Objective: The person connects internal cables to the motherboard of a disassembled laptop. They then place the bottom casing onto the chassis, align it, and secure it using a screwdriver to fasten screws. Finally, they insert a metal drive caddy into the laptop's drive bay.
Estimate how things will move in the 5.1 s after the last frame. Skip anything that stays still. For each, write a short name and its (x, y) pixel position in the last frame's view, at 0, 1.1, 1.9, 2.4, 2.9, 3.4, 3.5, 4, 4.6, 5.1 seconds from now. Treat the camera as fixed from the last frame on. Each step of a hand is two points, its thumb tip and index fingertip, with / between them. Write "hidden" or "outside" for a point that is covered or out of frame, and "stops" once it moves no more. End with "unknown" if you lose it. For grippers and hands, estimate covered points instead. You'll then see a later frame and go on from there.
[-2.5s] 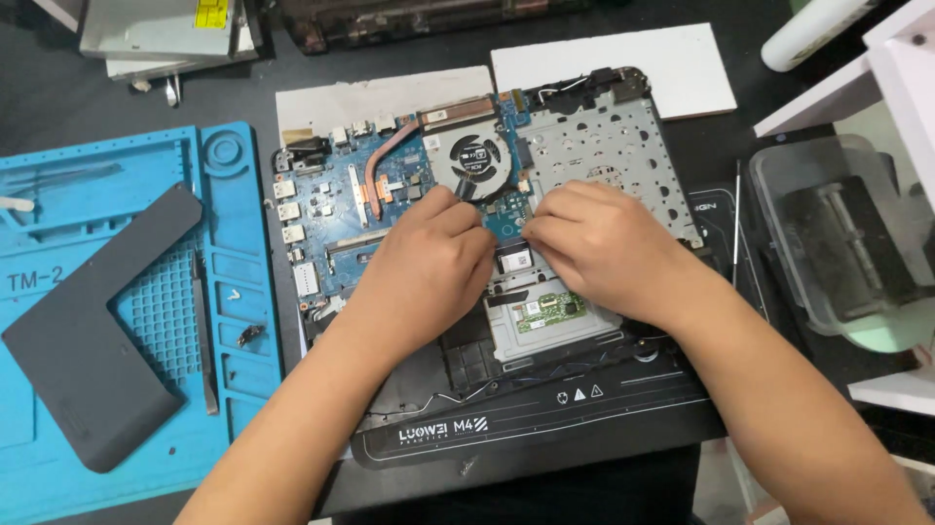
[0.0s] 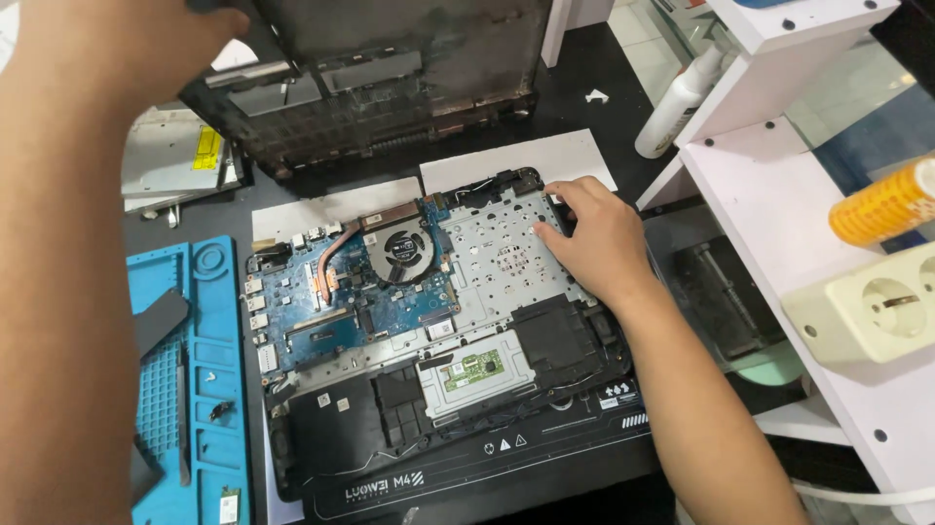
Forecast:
black laptop bottom casing: (373, 66) (418, 233) (421, 286) (427, 275) (425, 362) (422, 368) stops
left hand: (235, 29)/outside (298, 337)/(301, 315) (277, 378)/(251, 346) (250, 366)/(248, 347) (257, 501)/(247, 462) (277, 507)/(264, 466) (279, 510)/(263, 465) (287, 508)/(264, 460) (294, 508)/(268, 463) (300, 509)/(276, 475)
right hand: (537, 228)/(546, 192) (553, 203)/(597, 179) (583, 343)/(553, 231) (563, 261)/(591, 200) (579, 348)/(602, 281) (576, 358)/(596, 303) (574, 359)/(595, 304) (574, 356)/(589, 307) (572, 368)/(586, 324) (572, 370)/(586, 326)

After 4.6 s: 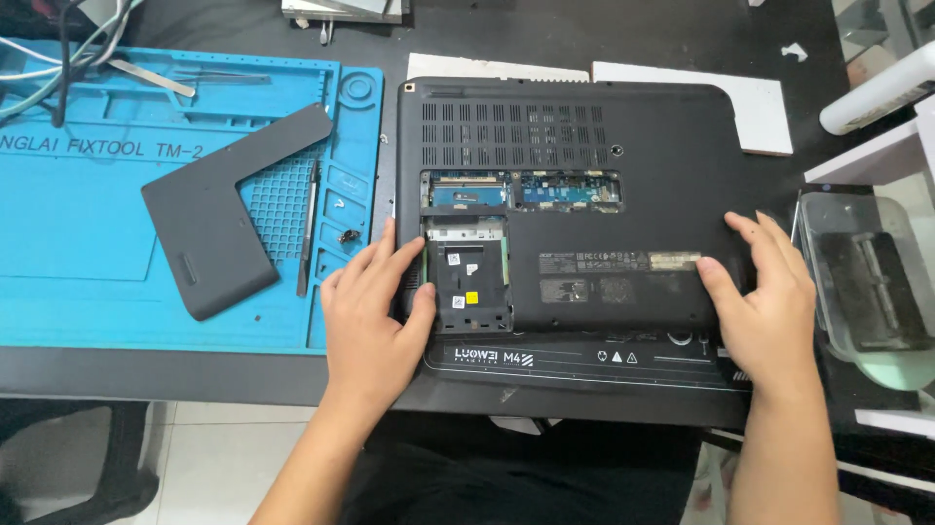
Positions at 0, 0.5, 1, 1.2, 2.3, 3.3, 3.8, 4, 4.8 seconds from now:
laptop chassis with motherboard: (567, 204) (567, 204) (567, 204) (567, 204) (586, 219) (584, 227) (590, 225) (589, 233) (672, 244)
black laptop bottom casing: (573, 207) (575, 206) (573, 207) (572, 207) (586, 219) (584, 228) (589, 226) (587, 231) (653, 221)
left hand: (427, 290)/(415, 242) (434, 291)/(423, 253) (435, 291)/(422, 257) (444, 294)/(424, 252) (415, 344)/(390, 285) (403, 303)/(409, 263) (373, 304)/(378, 266) (504, 370)/(533, 362) (596, 306)/(624, 246)
right hand: (704, 262)/(736, 224) (704, 263)/(736, 226) (699, 267)/(734, 222) (696, 262)/(733, 221) (795, 292)/(803, 242) (761, 298)/(739, 268) (802, 310)/(786, 249) (821, 319)/(803, 248) (855, 320)/outside

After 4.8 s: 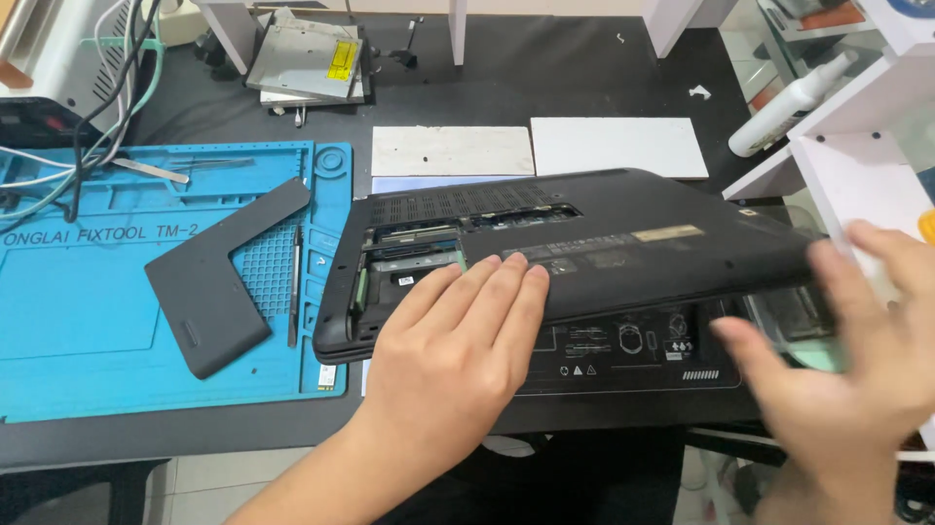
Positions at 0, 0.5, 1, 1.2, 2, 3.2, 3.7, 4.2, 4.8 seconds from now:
laptop chassis with motherboard: (555, 262) (547, 275) (538, 266) (540, 263) (532, 281) (492, 294) stops
black laptop bottom casing: (555, 245) (548, 259) (538, 255) (539, 253) (531, 270) (512, 280) stops
left hand: (520, 321)/(534, 268) (499, 333)/(513, 288) (545, 328)/(557, 278) (545, 328)/(559, 277) (541, 351)/(554, 300) (364, 402)/(355, 368) (385, 417)/(382, 367) (426, 395)/(414, 361) (431, 397)/(416, 364)
right hand: (749, 311)/(866, 252) (667, 318)/(649, 262) (685, 334)/(712, 286) (760, 326)/(799, 309) (696, 344)/(682, 304) (603, 364)/(617, 324) (508, 378)/(493, 344) (470, 383)/(465, 364) (556, 359)/(544, 303)

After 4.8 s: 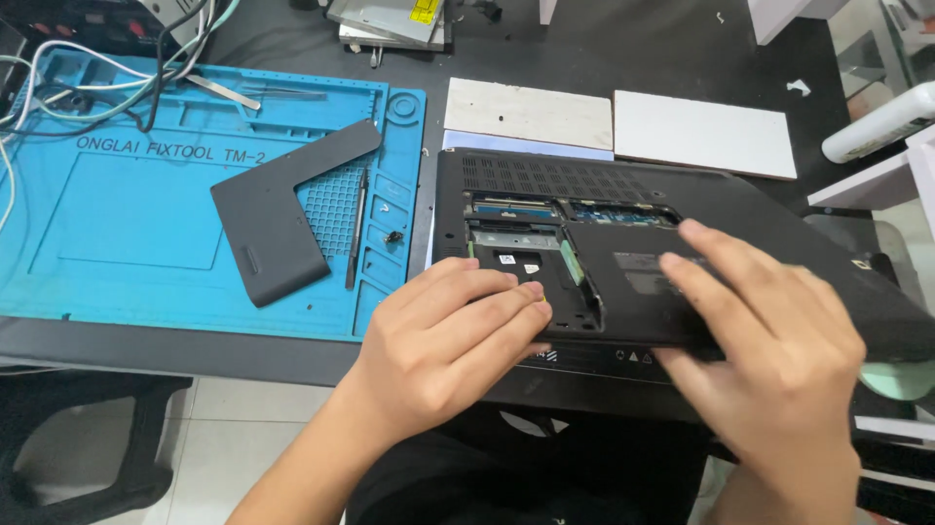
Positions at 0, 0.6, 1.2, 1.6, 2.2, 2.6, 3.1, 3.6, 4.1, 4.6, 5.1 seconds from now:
laptop chassis with motherboard: (657, 245) (656, 235) (627, 272) (613, 283) (613, 190) (595, 185) (657, 183) (679, 170) (688, 199) (723, 216) (708, 257)
black laptop bottom casing: (657, 239) (656, 228) (627, 272) (613, 283) (613, 190) (595, 189) (655, 199) (676, 201) (685, 238) (712, 249) (683, 283)
left hand: (542, 341)/(541, 304) (530, 333)/(532, 303) (408, 268)/(410, 237) (440, 239)/(458, 248) (420, 226)/(435, 183) (408, 242)/(424, 193) (437, 227)/(450, 163) (469, 196)/(470, 154) (518, 215)/(499, 152) (529, 252)/(509, 186) (521, 288)/(512, 217)
right hand: (657, 328)/(667, 267) (714, 312)/(700, 253) (675, 357)/(658, 320) (662, 372)/(644, 337) (645, 281)/(717, 240) (907, 93)/(861, 57) outside/(920, 59) outside outside (605, 238)/(686, 150) (567, 274)/(586, 200)

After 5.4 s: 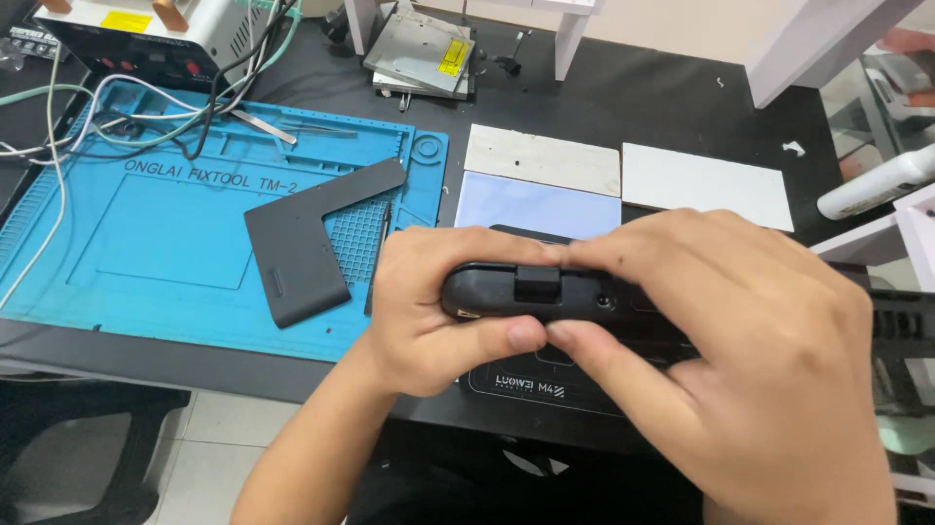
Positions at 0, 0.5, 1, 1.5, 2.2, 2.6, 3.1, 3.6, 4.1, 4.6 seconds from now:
laptop chassis with motherboard: (716, 321) (699, 369) (723, 370) (759, 370) (769, 379) (735, 374) (716, 355) (648, 317) (678, 265) (638, 236)
black laptop bottom casing: (679, 343) (678, 387) (716, 389) (758, 389) (766, 399) (730, 399) (710, 376) (641, 335) (665, 295) (625, 262)
left hand: (539, 331)/(540, 264) (544, 384)/(552, 302) (550, 397)/(563, 312) (592, 412)/(598, 314) (654, 399)/(651, 316) (603, 397)/(592, 323) (553, 370)/(542, 304) (497, 327)/(498, 256) (479, 283)/(456, 230) (483, 235)/(471, 184)
right hand: (565, 318)/(586, 253) (591, 378)/(603, 302) (671, 402)/(698, 336) (724, 401)/(773, 320) (784, 420)/(834, 348) (874, 430)/(929, 369) outside (821, 379)/(816, 333) outside (793, 362)/(781, 346)

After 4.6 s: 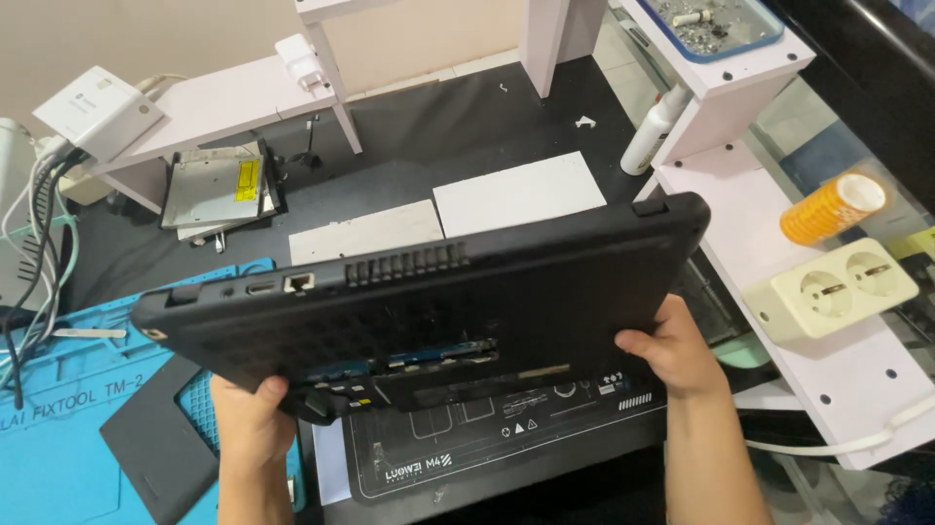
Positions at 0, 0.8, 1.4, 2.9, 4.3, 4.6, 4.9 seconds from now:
laptop chassis with motherboard: (431, 299) (403, 300) (443, 326) (424, 362) (448, 365) (462, 359) (463, 356)
black laptop bottom casing: (431, 328) (387, 315) (443, 326) (421, 354) (448, 365) (462, 359) (463, 356)
left hand: (279, 380)/(266, 327) (218, 359)/(255, 311) (309, 431)/(315, 379) (242, 496)/(249, 429) (341, 472)/(348, 441) (354, 503)/(350, 440) (360, 503)/(350, 444)
right hand: (619, 338)/(611, 322) (588, 466)/(557, 357) (634, 307)/(582, 269) (443, 430)/(413, 401) (660, 357)/(662, 343) (634, 370)/(639, 341) (635, 357)/(639, 334)

